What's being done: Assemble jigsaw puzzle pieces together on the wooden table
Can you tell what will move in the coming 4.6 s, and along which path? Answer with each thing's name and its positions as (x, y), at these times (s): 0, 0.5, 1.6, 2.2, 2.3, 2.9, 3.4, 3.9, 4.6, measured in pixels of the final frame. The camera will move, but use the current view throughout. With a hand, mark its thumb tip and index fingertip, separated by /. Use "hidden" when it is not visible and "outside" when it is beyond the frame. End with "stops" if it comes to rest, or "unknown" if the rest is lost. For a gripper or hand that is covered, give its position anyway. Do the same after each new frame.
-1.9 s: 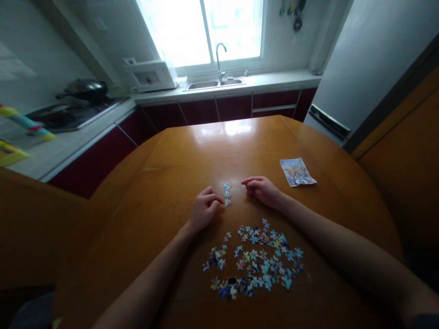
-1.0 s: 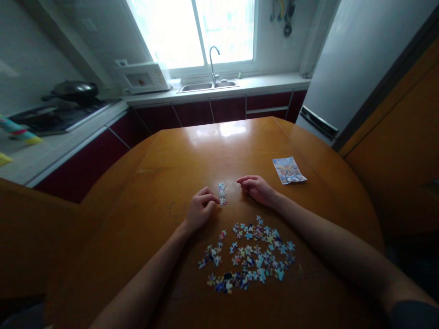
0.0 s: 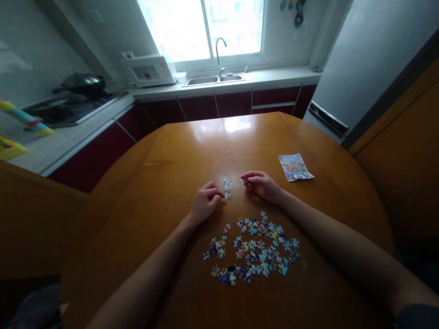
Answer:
small pale blue jigsaw piece: (221, 252) (221, 252) (221, 252) (221, 252) (221, 252) (221, 252) (221, 256) (225, 229) (230, 198)
left hand: (218, 195)/(225, 200) (219, 198)/(230, 199) (218, 196)/(227, 198) (218, 197)/(228, 199) (218, 197)/(228, 199) (217, 195)/(226, 196) (217, 195)/(226, 196) (216, 195)/(225, 196) (229, 200)/(232, 195)
right hand: (248, 182)/(244, 179) (248, 182)/(243, 179) (247, 182)/(243, 180) (247, 183)/(243, 180) (248, 183)/(243, 180) (228, 225)/(226, 228) (222, 256)/(227, 255) (224, 259)/(226, 261) (232, 197)/(231, 190)

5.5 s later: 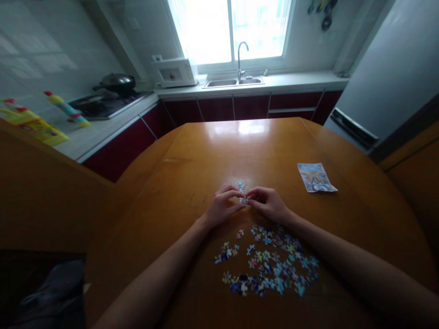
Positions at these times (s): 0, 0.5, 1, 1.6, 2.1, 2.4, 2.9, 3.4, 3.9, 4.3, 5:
left hand: (245, 204)/(244, 198) (230, 197)/(236, 201) (231, 197)/(238, 203) (232, 200)/(242, 206) (232, 199)/(242, 205) (233, 199)/(242, 206) (235, 201)/(244, 208) (236, 202)/(244, 208) (231, 200)/(242, 205) stops
right hand: (247, 203)/(246, 198) (246, 205)/(244, 204) (244, 207)/(244, 208) (250, 193)/(250, 198) (255, 187)/(254, 192) stops

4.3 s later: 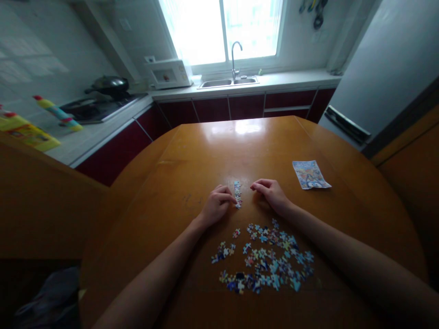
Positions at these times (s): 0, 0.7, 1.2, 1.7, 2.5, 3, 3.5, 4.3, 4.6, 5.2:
small purple-blue jigsaw piece: hidden hidden hidden hidden hidden hidden hidden hidden (279, 228) (242, 198)
left hand: (227, 200)/(238, 205) (227, 199)/(238, 205) (227, 199)/(237, 204) (227, 199)/(237, 204) (227, 198)/(236, 203) (228, 198)/(237, 203) (227, 198)/(236, 203) (227, 198)/(236, 203) (228, 197)/(237, 200) (240, 202)/(239, 196)
right hand: (253, 185)/(251, 189) (253, 185)/(251, 189) (253, 185)/(251, 189) (253, 185)/(251, 189) (255, 184)/(253, 188) (252, 186)/(250, 189) (272, 228)/(268, 228) (287, 261)/(283, 268) (277, 229)/(277, 228) (245, 197)/(244, 197)

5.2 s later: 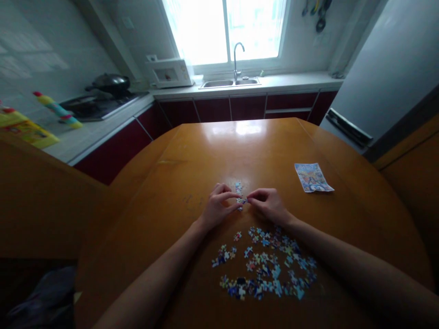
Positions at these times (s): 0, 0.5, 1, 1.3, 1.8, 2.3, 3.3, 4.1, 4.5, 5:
small purple-blue jigsaw piece: (244, 199) (243, 202) (243, 206) (240, 211) (239, 211) (241, 211) (240, 210) stops
left hand: (242, 204)/(241, 197) (241, 204)/(243, 201) (241, 204)/(241, 203) (231, 196)/(234, 211) (233, 198)/(236, 212) (233, 198)/(237, 211) (231, 195)/(235, 209) (237, 201)/(238, 215) (235, 199)/(237, 213) (233, 196)/(236, 209)
right hand: (247, 199)/(246, 198) (248, 204)/(246, 201) (249, 207)/(247, 210) (246, 210)/(242, 215) (244, 212)/(241, 219) (248, 206)/(244, 209) (248, 213)/(244, 220) (258, 194)/(253, 197) (261, 191)/(255, 193) (260, 191)/(255, 193)

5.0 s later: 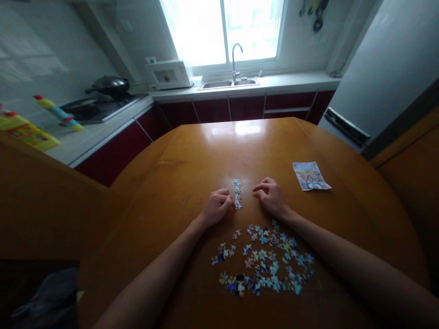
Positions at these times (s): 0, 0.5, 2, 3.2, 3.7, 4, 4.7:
right hand: (259, 190)/(253, 193) (259, 190)/(253, 193) (257, 191)/(252, 193) (258, 190)/(252, 192) (260, 188)/(252, 189) (262, 186)/(255, 183) (261, 185)/(255, 185)

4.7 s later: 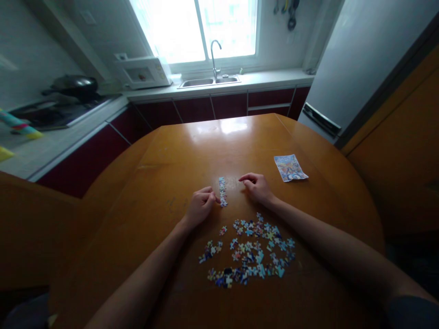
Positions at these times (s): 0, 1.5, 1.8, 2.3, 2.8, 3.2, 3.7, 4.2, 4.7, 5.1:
right hand: (245, 181)/(239, 181) (245, 182)/(239, 182) (245, 181)/(239, 182) (246, 179)/(241, 180) (264, 200)/(258, 201) (267, 209)/(259, 210) (264, 216)/(255, 217) (264, 217)/(259, 219) (264, 216)/(262, 217) (264, 211)/(261, 213)

